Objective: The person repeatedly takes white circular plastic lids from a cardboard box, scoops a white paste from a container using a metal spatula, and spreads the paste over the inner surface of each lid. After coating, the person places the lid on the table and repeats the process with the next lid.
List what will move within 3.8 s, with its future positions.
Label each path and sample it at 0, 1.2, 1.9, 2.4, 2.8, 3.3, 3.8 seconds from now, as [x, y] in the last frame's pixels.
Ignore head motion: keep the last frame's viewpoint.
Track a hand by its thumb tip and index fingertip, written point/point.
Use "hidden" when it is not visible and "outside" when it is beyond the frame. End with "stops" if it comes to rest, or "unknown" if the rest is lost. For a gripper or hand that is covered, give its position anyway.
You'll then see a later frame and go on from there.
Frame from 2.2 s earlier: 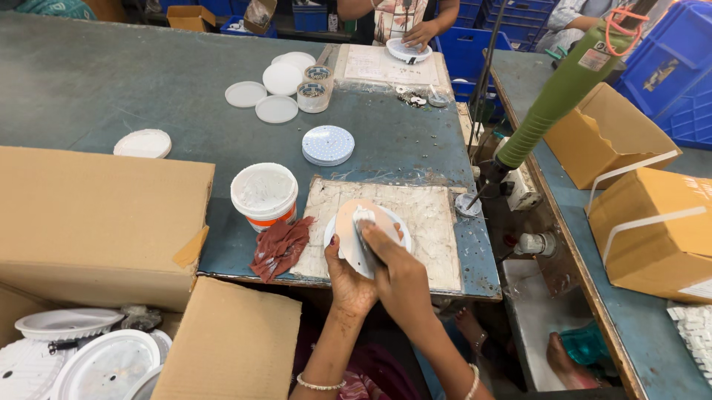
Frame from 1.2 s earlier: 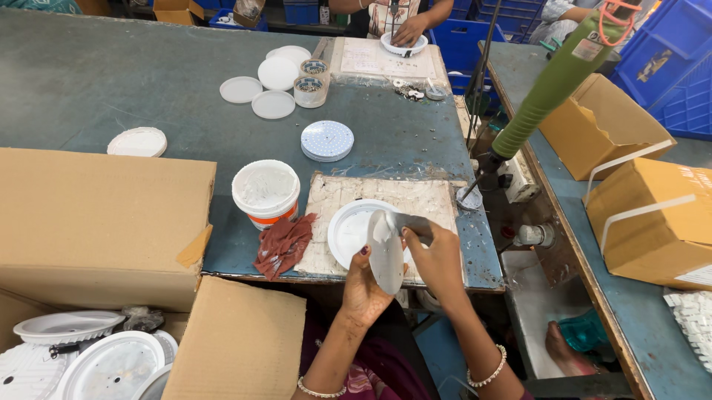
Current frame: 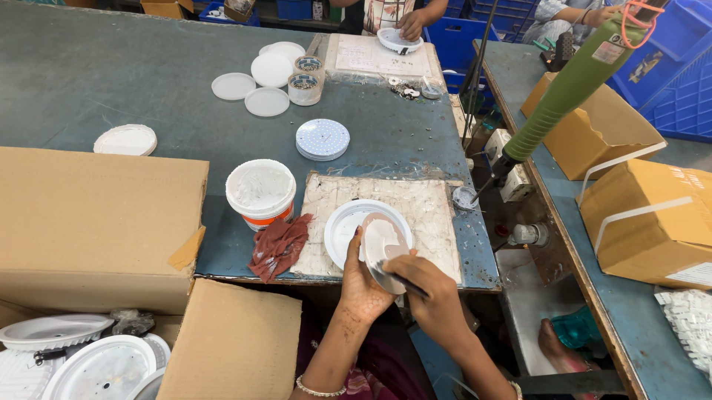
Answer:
metal spatula: [398, 278] [415, 256] [414, 237] [450, 212] stops
round LED board with metal back: [385, 253] [386, 249] [386, 234] [368, 232] [384, 233] [376, 228] [396, 132]
white circular plastic lid: [366, 236] [366, 236] [366, 236] [366, 236] [366, 236] [376, 229] [396, 132]
left hand: [356, 233]/[389, 231] [354, 230]/[395, 228] [377, 239]/[367, 207] [369, 238]/[369, 195] [404, 256]/[386, 203] [349, 236]/[340, 223] [385, 139]/[367, 137]
right hand: [408, 282]/[390, 264] [417, 262]/[411, 246] [405, 245]/[416, 215] [446, 213]/[445, 208] stops

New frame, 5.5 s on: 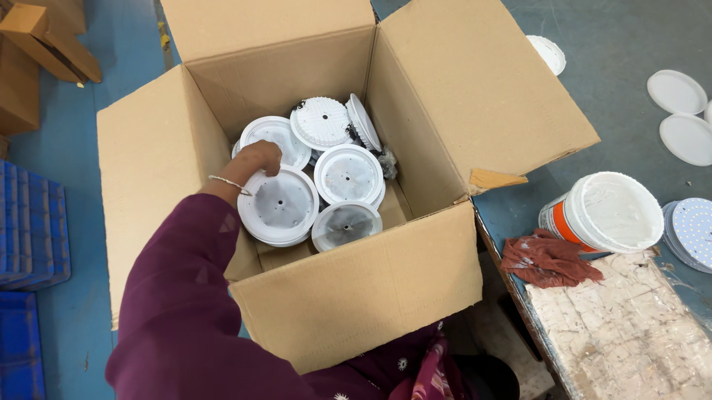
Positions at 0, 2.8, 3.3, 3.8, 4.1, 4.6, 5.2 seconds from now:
white circular plastic lid: [278, 204] [285, 207] [372, 198] [535, 324] [562, 364] outside outside
left hand: [266, 175]/[269, 168] [270, 179]/[271, 175] [337, 156]/[335, 146] [463, 229]/[450, 220] [478, 259]/[466, 251] [569, 343]/[553, 340] [615, 331]/[585, 325]

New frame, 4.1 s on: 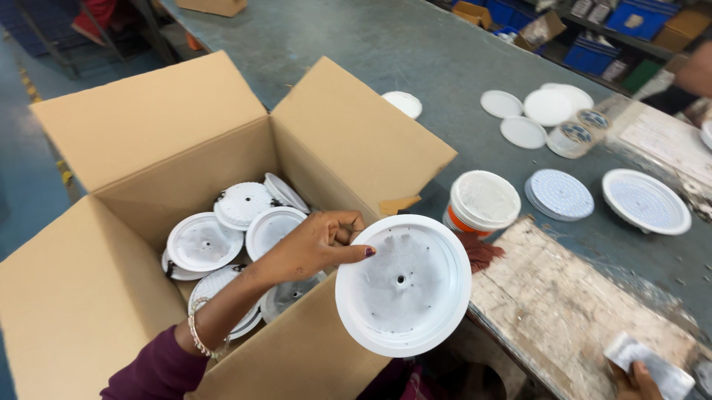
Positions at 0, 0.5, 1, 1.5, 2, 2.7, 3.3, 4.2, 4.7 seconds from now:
metal spatula: [649, 364] [622, 354] [669, 369] outside outside outside outside outside outside
white circular plastic lid: [403, 284] [540, 325] [546, 331] [555, 303] stops
reddish-brown rag: [482, 251] [482, 251] [482, 251] [482, 251] [469, 231] [563, 317] outside [567, 357] outside
left hand: [371, 254]/[363, 253] [491, 299]/[481, 303] [523, 276]/[506, 283] [475, 250]/[473, 246] [437, 230]/[429, 226] [542, 325]/[550, 317] outside [565, 395]/[572, 385] outside
right hand: [655, 378]/[653, 370] [620, 363]/[624, 357] [667, 379]/[675, 365] outside outside outside outside outside outside

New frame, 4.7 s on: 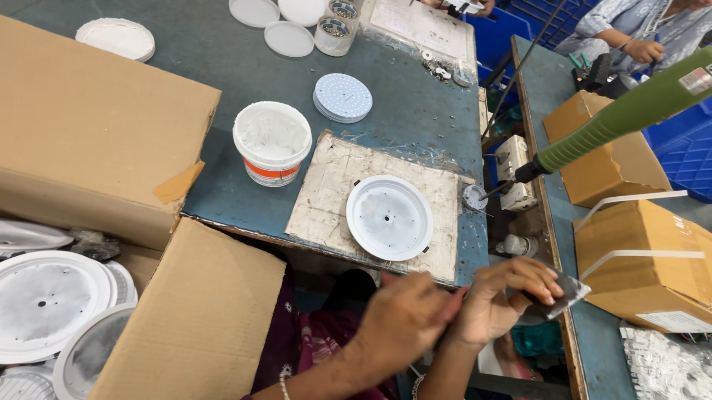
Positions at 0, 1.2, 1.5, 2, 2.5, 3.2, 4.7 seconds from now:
metal spatula: [562, 296] [491, 227] [498, 237] [498, 242] [486, 244] [474, 235] [301, 172]
reddish-brown rag: [445, 306] [254, 191] stops
white and orange paste tub: [273, 142] [273, 142] [273, 142] [273, 142] [273, 142] [275, 141] [302, 159]
left hand: [443, 305]/[445, 292] [424, 270]/[437, 226] [423, 262]/[430, 253] [432, 262]/[434, 231] [306, 220]/[295, 210] [295, 177]/[257, 128] [306, 187]/[275, 133]
right hand: [547, 288]/[557, 283] [496, 237]/[494, 228] [503, 247]/[501, 237] [503, 256]/[502, 246] [491, 253]/[489, 248] [479, 241]/[484, 234] [306, 171]/[297, 162]

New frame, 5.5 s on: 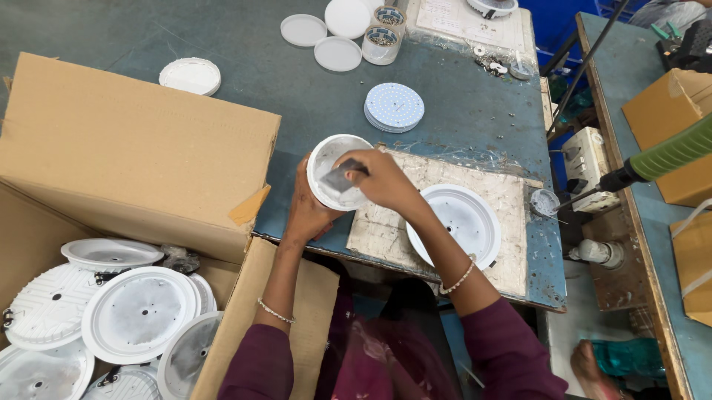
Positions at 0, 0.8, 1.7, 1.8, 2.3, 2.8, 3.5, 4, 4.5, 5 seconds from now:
metal spatula: [343, 176] [342, 170] [449, 172] [467, 196] [452, 221] [466, 245] [498, 237] [488, 240] [467, 290] [492, 260]
white circular plastic lid: [454, 228] [454, 228] [454, 228] [454, 228] [447, 227] [456, 239] [477, 261] [481, 262] [477, 251] [478, 255]
white and orange paste tub: [342, 174] [337, 174] [322, 168] stops
left hand: [352, 205]/[316, 153] [352, 203]/[313, 153] [337, 212]/[290, 182] [341, 222]/[313, 201] [417, 211]/[411, 211] [431, 219]/[415, 225] [462, 238]/[453, 213] [469, 229]/[467, 211] [463, 212]/[464, 201] [464, 214]/[463, 202]
right hand: [349, 175]/[340, 164] [340, 166]/[349, 152] [457, 180]/[451, 165] [473, 203]/[467, 186] [460, 238]/[454, 215] [466, 273]/[462, 246] [495, 236]/[493, 246] [481, 245]/[482, 229] [470, 293]/[458, 274] [498, 272]/[492, 252]

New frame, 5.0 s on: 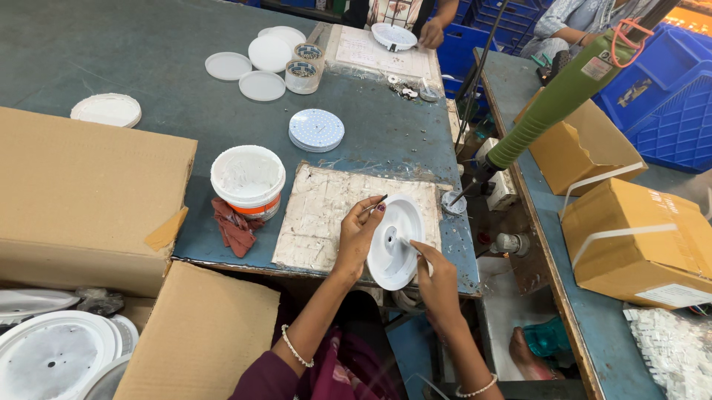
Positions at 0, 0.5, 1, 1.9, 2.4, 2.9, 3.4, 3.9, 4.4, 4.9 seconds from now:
metal spatula: [414, 249] [395, 268] [407, 241] [405, 268] [406, 274] [403, 267] [405, 219] [408, 236] [373, 246] [375, 229]
left hand: [382, 208]/[384, 199] [380, 218]/[377, 208] [372, 216]/[371, 208] [370, 215]/[367, 208] [370, 215]/[368, 208] [367, 219]/[367, 211] [354, 220]/[356, 214] [352, 220]/[354, 214] [354, 217]/[358, 211] [356, 210]/[359, 204]
right hand: [421, 259]/[413, 242] [392, 273]/[398, 251] [410, 245]/[403, 230] [400, 266]/[389, 250] [402, 273]/[394, 259] [397, 269]/[399, 256] [398, 222]/[399, 208] [403, 240]/[406, 233] [373, 249]/[370, 231] [380, 238]/[372, 221]

